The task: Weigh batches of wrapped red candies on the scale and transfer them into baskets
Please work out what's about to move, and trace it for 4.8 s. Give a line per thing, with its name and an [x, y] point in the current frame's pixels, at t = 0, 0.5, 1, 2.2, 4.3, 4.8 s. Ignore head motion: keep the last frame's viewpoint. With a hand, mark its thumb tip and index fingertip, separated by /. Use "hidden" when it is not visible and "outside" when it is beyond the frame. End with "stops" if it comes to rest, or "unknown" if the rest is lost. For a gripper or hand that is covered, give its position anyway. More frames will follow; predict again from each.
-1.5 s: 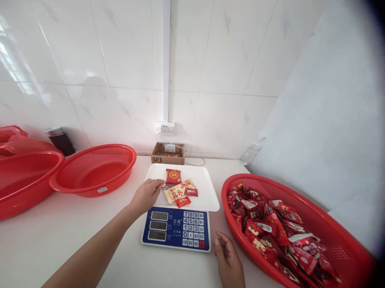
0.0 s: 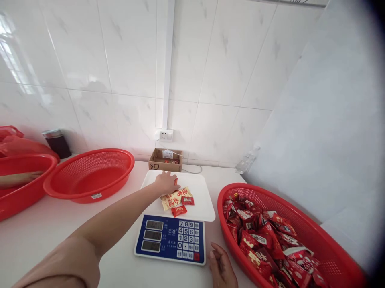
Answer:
red candy packet with white label: [137, 185] [117, 190] [95, 195] stops
red packet with gold emblem: [173, 178] [133, 163] [112, 185] stops
bunch of cream and red candy packets: [177, 199] [177, 199] [177, 199] [174, 176] [108, 175] [108, 175]
left hand: [180, 186]/[175, 179] [138, 166]/[138, 161] [157, 180]/[153, 171] [172, 177]/[177, 174] [136, 204]/[138, 202] [136, 206]/[138, 203]

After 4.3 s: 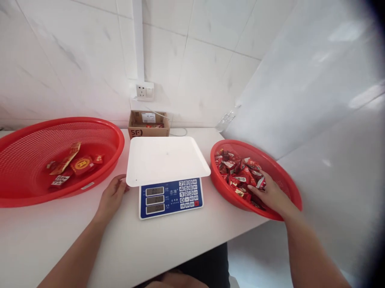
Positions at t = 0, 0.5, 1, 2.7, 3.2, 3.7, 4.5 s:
red white-dotted candy packet: hidden [274, 177] [244, 164] [169, 164] stops
red packet with white edge: hidden hidden hidden hidden [266, 170] [267, 167] [182, 161]

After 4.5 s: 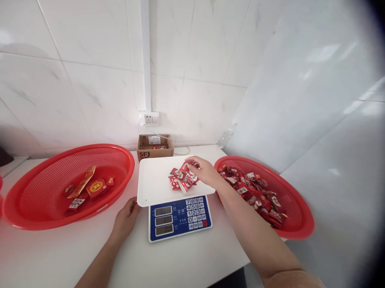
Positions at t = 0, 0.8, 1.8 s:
long dark red candy: [192, 164] [176, 173] [176, 173]
right hand: [189, 166]/[184, 162] [189, 162]/[187, 155] [211, 183]/[209, 173]

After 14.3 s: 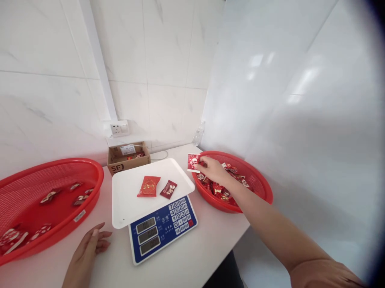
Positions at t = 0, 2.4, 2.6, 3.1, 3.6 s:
red and white square packet: [194, 162] [167, 176] stops
red packet with yellow edge: hidden [213, 178] [181, 181] [163, 191] [163, 193]
maroon wrapped candy: hidden [220, 168] [185, 171] [172, 172] [161, 176]
right hand: [195, 165]/[195, 165] [215, 173]/[215, 170] [183, 175]/[182, 172] [169, 177]/[171, 165] [169, 193]/[165, 186]

